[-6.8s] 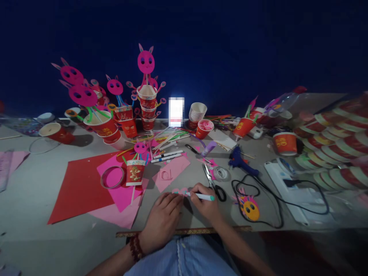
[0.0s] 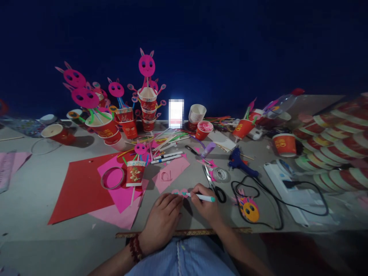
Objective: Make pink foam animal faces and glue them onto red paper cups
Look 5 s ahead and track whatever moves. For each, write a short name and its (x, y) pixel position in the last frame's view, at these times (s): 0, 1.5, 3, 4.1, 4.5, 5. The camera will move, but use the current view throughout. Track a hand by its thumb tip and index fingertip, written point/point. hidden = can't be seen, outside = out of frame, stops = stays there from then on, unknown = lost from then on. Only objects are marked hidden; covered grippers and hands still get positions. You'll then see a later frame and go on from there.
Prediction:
white marker with teal ends: (201, 197) (212, 196) (200, 246) (181, 166) stops
left hand: (179, 211)/(186, 202) (170, 211)/(174, 212) outside/(204, 242) (178, 193)/(178, 189) (175, 198)/(177, 193) (175, 202)/(179, 198)
right hand: (192, 192)/(193, 198) (203, 190)/(203, 192) (193, 234)/(191, 243) (192, 197)/(185, 193) (192, 196)/(187, 193) (193, 196)/(189, 194)

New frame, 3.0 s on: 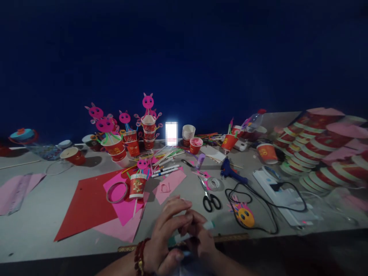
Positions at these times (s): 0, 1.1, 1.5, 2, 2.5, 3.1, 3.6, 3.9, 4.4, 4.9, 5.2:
white marker with teal ends: (193, 234) (178, 177) stops
small pink circle with teal heart: hidden (175, 202) (176, 204) (179, 202) (174, 182) (173, 185) (175, 189) (176, 191) (176, 189) (174, 189) (176, 184)
small pink circle with teal heart: hidden (181, 203) (182, 204) (183, 203) (179, 179) (180, 182) (179, 185) (178, 185) (177, 186) (176, 187) (177, 184)
left hand: (179, 254)/(190, 218) (176, 201)/(176, 197) (174, 207)/(176, 202) (174, 209)/(177, 205) (175, 182)/(169, 179) (176, 185)/(172, 182) (178, 188)/(175, 185) (178, 192)/(176, 186) (179, 190)/(177, 186) (176, 183)/(174, 187) (175, 181)/(173, 183)
right hand: (187, 225)/(186, 235) (189, 205)/(183, 201) (189, 204)/(185, 201) (190, 203)/(187, 202) (179, 179)/(182, 177) (180, 182)/(182, 181) (179, 183)/(179, 183) (182, 185)/(181, 185) (180, 189)/(179, 189) (180, 187)/(180, 188) (180, 181)/(182, 183)

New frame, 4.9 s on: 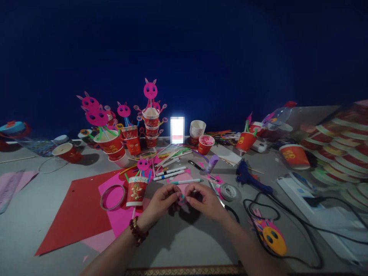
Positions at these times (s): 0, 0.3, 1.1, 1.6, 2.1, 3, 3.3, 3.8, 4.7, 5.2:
small pink circle with teal heart: (180, 199) (183, 192) (184, 192) (183, 192) (184, 192) (185, 192) (184, 189) (184, 189) (185, 192) (185, 195)
small pink circle with teal heart: (183, 197) (184, 192) (185, 191) (183, 191) (184, 192) (186, 192) (186, 189) (185, 189) (186, 192) (186, 195)
left hand: (183, 192)/(180, 196) (182, 190)/(180, 191) (183, 190)/(182, 191) (181, 189)/(180, 190) (182, 190)/(179, 191) (181, 190)/(179, 190) (179, 188)/(178, 189) (178, 188)/(177, 189) (182, 191)/(182, 195) (182, 192)/(183, 197)
right hand: (188, 198)/(188, 199) (188, 189)/(190, 191) (188, 188)/(191, 191) (187, 189)/(188, 189) (187, 190)/(189, 191) (188, 188)/(190, 189) stops

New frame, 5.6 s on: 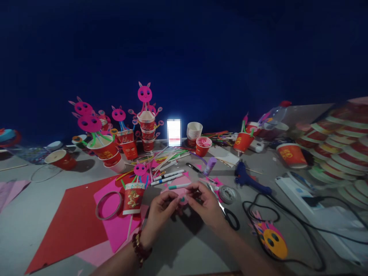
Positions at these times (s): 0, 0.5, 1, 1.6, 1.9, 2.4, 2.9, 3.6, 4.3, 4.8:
small pink circle with teal heart: (182, 199) (182, 199) (181, 199) (182, 199) (182, 200) (186, 198) (186, 205) (180, 203) (180, 203) (186, 211)
small pink circle with teal heart: (183, 199) (182, 199) (182, 199) (182, 199) (182, 200) (187, 198) (187, 205) (180, 203) (180, 203) (186, 211)
black-handled scissors: (224, 210) (224, 210) (224, 210) (224, 210) (224, 210) (224, 210) (224, 210) (222, 210) (228, 217) (206, 235)
left hand: (182, 198)/(180, 201) (181, 197)/(180, 201) (180, 197)/(180, 202) (180, 198)/(180, 202) (181, 197)/(180, 201) (180, 199)/(183, 198) (188, 207)/(188, 207) (180, 204)/(177, 208) (182, 204)/(181, 207) (189, 211)/(187, 215)
right hand: (186, 195)/(186, 191) (185, 197)/(187, 199) (185, 195)/(187, 198) (185, 195)/(187, 198) (185, 195)/(188, 198) (190, 193)/(193, 199) (192, 200)/(196, 209) (226, 225)/(227, 221) (229, 228)/(229, 232) (213, 258)/(211, 250)

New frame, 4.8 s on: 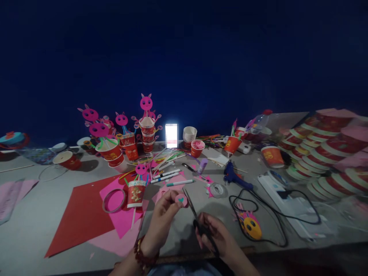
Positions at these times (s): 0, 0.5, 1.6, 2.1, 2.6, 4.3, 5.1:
small pink circle with teal heart: (181, 201) (181, 201) (182, 203) (181, 203) (180, 204) (185, 214) (181, 201)
small pink circle with teal heart: (181, 201) (181, 201) (182, 203) (181, 203) (180, 204) (185, 215) (181, 201)
black-handled scissors: (197, 219) (196, 219) (197, 220) (197, 221) (198, 221) (193, 197) (212, 194)
left hand: (183, 200)/(182, 204) (183, 201)/(180, 205) (184, 203)/(180, 205) (183, 203)/(179, 207) (183, 202)/(180, 208) (186, 217)/(182, 219) (183, 201)/(180, 204)
right hand: (200, 233)/(200, 231) (199, 233)/(199, 232) (198, 232)/(201, 233) (200, 235)/(203, 234) (197, 235)/(204, 234) (182, 214)/(191, 205) (195, 205)/(199, 199)

